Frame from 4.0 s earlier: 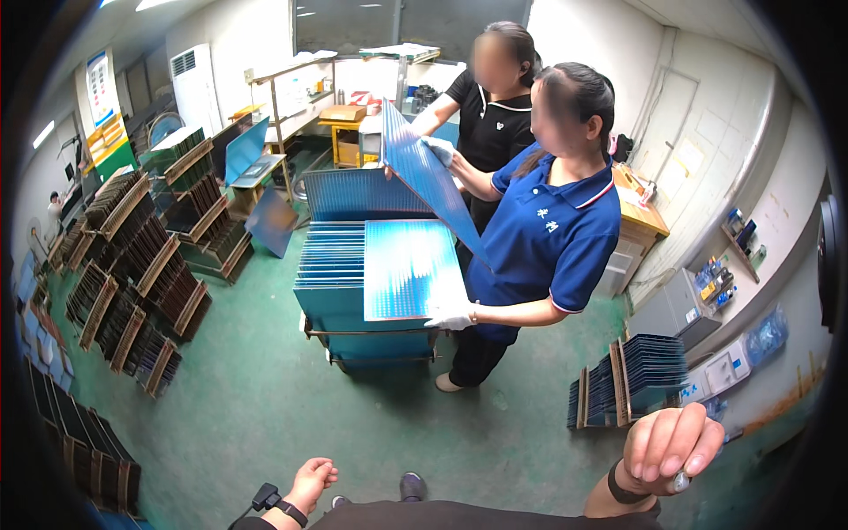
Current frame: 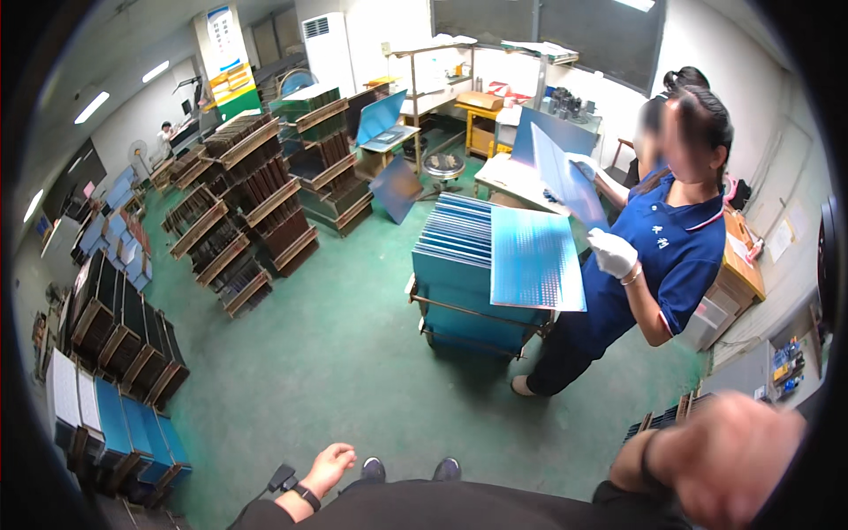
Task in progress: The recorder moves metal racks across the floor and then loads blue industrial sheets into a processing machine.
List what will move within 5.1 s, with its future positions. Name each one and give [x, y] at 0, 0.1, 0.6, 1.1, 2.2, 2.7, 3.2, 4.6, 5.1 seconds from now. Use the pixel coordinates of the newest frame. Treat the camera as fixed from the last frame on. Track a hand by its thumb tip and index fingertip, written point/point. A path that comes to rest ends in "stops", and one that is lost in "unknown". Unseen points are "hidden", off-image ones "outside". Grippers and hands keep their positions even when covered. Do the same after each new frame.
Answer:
left hand: [350, 453]/[353, 450] [334, 468]/[335, 465] [303, 470]/[312, 466] [225, 483]/[242, 480] outside outside unknown

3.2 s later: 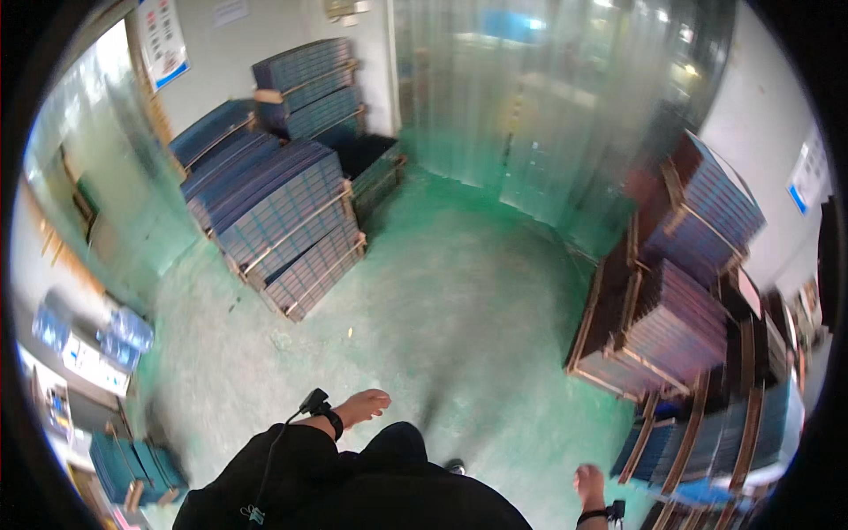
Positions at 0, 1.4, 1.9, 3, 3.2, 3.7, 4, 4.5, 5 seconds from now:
clear plastic strip curtain: [550, 106] [577, 57] [628, 89] hidden hidden [663, 189] [663, 189] [663, 189] hidden
left hand: [387, 403]/[388, 402] [571, 128]/[576, 127] [534, 98]/[533, 97] [602, 134]/[601, 137] [609, 138]/[607, 142] [614, 140]/[613, 143] [606, 145]/[608, 148] [626, 148]/[626, 151] [629, 147]/[627, 149]
right hand: [576, 474]/[576, 475] [583, 135]/[583, 135] [630, 142]/[631, 141] [643, 189]/[645, 194] [650, 185]/[650, 190] [636, 194]/[637, 202] [604, 246]/[605, 254] [630, 230]/[628, 231] [656, 227]/[656, 231]

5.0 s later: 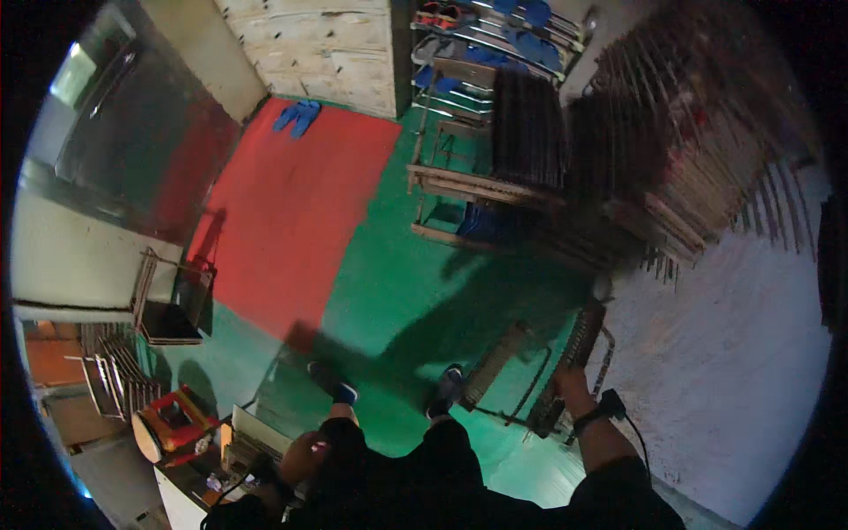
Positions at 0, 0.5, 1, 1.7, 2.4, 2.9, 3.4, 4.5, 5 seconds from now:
empty slotted metal rack: [537, 371] [267, 283] [126, 250] [90, 382] [96, 303] [85, 273] [47, 369] [63, 425] [83, 410]
left hand: [326, 452]/[320, 441] [195, 337]/[208, 328] [92, 363]/[97, 345] [129, 470]/[125, 458] [104, 392]/[109, 374] [96, 373]/[103, 357] [110, 455]/[112, 437] [87, 433]/[87, 432] [112, 417]/[112, 415]
right hand: [542, 369]/[542, 365] [342, 388]/[330, 368] [160, 136]/[176, 122] [71, 265]/[71, 270] [114, 197]/[112, 201] [121, 161]/[116, 167] [29, 277]/[32, 285] unknown

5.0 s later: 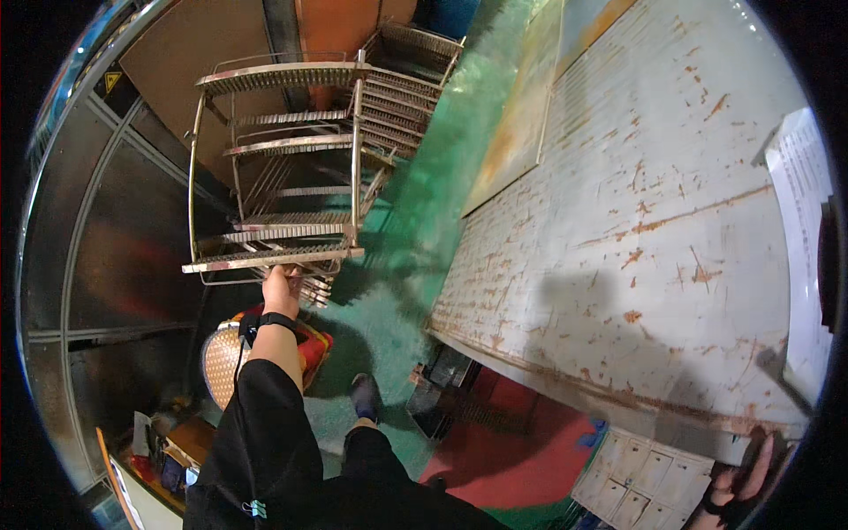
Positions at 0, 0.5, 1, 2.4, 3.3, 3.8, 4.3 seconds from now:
empty slotted metal rack: [278, 170] [280, 220] hidden hidden hidden hidden hidden
left hand: [281, 265]/[285, 259] [303, 327]/[301, 315] [461, 479]/[465, 475] outside outside outside outside
right hand: [731, 463]/[751, 442] [687, 522]/[697, 510] outside outside outside outside outside

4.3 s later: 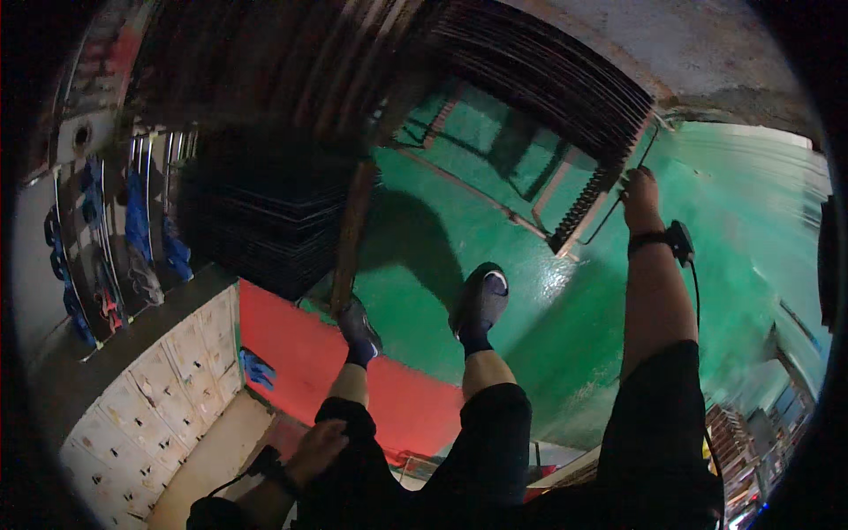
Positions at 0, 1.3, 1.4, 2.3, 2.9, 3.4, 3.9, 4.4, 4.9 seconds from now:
metal rack of dark sheets: [523, 119] [272, 306] [272, 306] [272, 306] hidden hidden hidden hidden hidden
metal rack of blue sheets: [272, 219] [286, 299] [282, 305] hidden outside outside outside outside outside
left hand: [345, 442]/[341, 425] [275, 452]/[276, 444] [275, 455]/[276, 447] [304, 397]/[313, 391] outside outside outside outside outside
right hand: [628, 176]/[627, 164] [335, 338]/[330, 323] [329, 340]/[324, 326] unknown

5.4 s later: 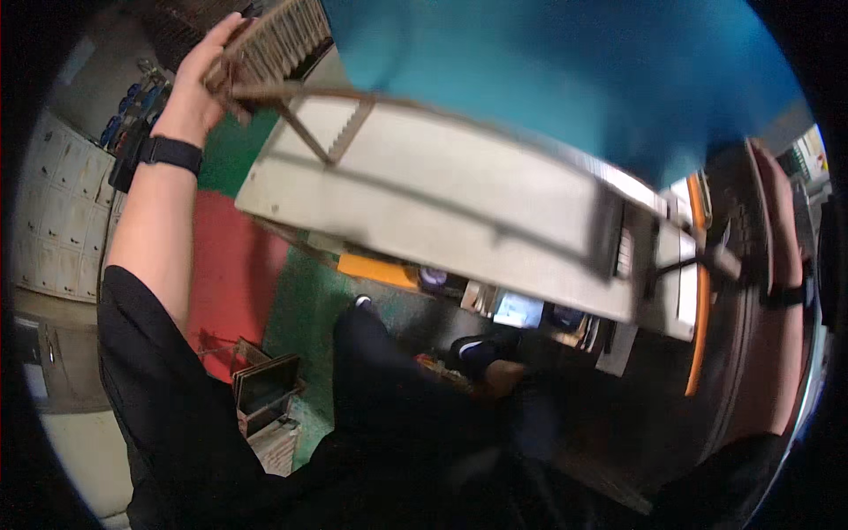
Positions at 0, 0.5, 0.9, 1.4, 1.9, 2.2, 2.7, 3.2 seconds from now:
metal rack of blue sheets: [504, 99] [531, 59] stops
left hand: [220, 31]/[241, 30] [252, 178]/[239, 168] [247, 171]/[239, 166] [245, 176]/[237, 169] [321, 279]/[303, 252] [381, 383]/[370, 364] [379, 381]/[362, 381] [402, 405]/[409, 398]

